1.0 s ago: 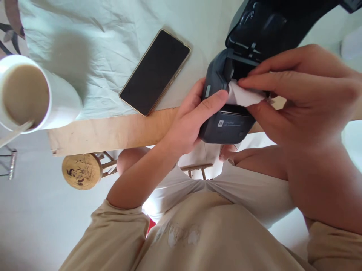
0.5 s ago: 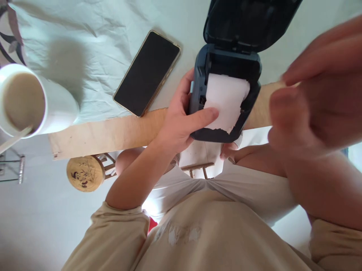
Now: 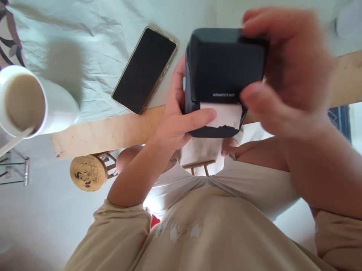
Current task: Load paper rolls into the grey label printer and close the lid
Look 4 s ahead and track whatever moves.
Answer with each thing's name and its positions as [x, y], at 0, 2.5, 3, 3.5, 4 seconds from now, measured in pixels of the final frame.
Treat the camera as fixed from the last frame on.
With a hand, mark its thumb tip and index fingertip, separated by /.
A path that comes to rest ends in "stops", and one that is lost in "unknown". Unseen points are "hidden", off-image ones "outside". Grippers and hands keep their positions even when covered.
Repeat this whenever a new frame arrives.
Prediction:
grey label printer: [221, 84] [219, 87] [220, 90] [216, 92] [214, 88]
white paper roll with wide core: [222, 115] [216, 118] [217, 118] [214, 120] [216, 117]
left hand: [223, 97]/[200, 57] [205, 78]/[212, 83] [198, 77]/[212, 83] [205, 85]/[212, 84] [203, 84]/[212, 82]

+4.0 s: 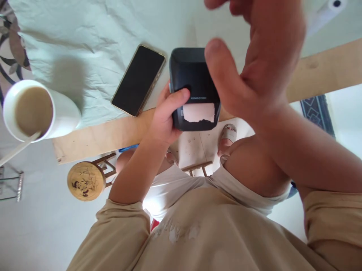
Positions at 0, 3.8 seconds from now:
white paper roll with narrow core: [325, 14] [205, 71]
left hand: [185, 86]/[192, 85] [182, 74]/[192, 78]
right hand: [224, 49]/[205, 33] [210, 80]/[210, 75]

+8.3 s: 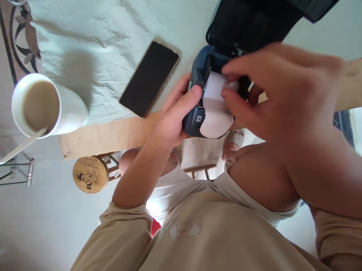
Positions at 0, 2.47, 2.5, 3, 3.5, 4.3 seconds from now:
grey label printer: [214, 90] [207, 89] [207, 89] [210, 85] [212, 83] [209, 86]
white paper roll with wide core: hidden [217, 78] [214, 82] [209, 91] [211, 92] [205, 118]
white paper roll with narrow core: [218, 94] [320, 30] stops
left hand: [199, 79]/[210, 77] [193, 74]/[203, 77] [193, 73]/[203, 76] [206, 96]/[199, 69] [205, 101]/[199, 68] [200, 80]/[205, 77]
right hand: [227, 90]/[223, 80] [227, 86]/[223, 77] [227, 87]/[222, 81] [235, 92]/[229, 66] [278, 39]/outside [215, 99]/[220, 47]

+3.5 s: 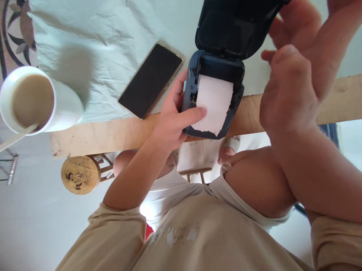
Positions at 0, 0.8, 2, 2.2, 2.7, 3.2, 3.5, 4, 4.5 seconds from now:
grey label printer: [215, 90] [212, 93] [215, 92] [211, 95] stops
white paper roll with wide core: [214, 99] [207, 124] [216, 96] [215, 100] [231, 93] [275, 65] [260, 69] [260, 69] hidden
white paper roll with narrow core: [318, 50] [318, 50] [318, 50] [318, 50] [318, 50] [318, 50] [318, 50] [338, 34] [261, 63]
left hand: [207, 107]/[203, 74] [204, 86]/[208, 83] [195, 83]/[210, 84] [203, 86]/[214, 80] [200, 85]/[210, 84] [183, 77]/[202, 82] [183, 78]/[202, 81] [182, 77]/[202, 80] [188, 80]/[206, 85]
right hand: [281, 55]/outside [217, 106]/[224, 56] [270, 58]/[269, 58] [226, 94]/[221, 85] [236, 102]/[244, 63] [248, 79]/[261, 61] [274, 74]/[319, 21] [313, 52]/outside [243, 93]/[255, 69]

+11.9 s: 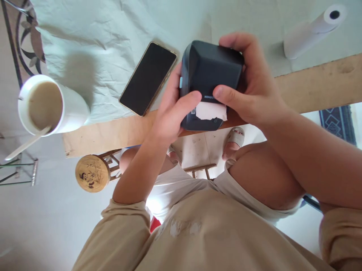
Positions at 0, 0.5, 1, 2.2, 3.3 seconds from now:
white paper roll with wide core: hidden [210, 108] [206, 113] [211, 90] [301, 26]
right hand: [213, 96]/[217, 48] [214, 96]/[222, 46] [218, 97]/[217, 45] [291, 21]/[272, 32] [302, 19]/[275, 17]

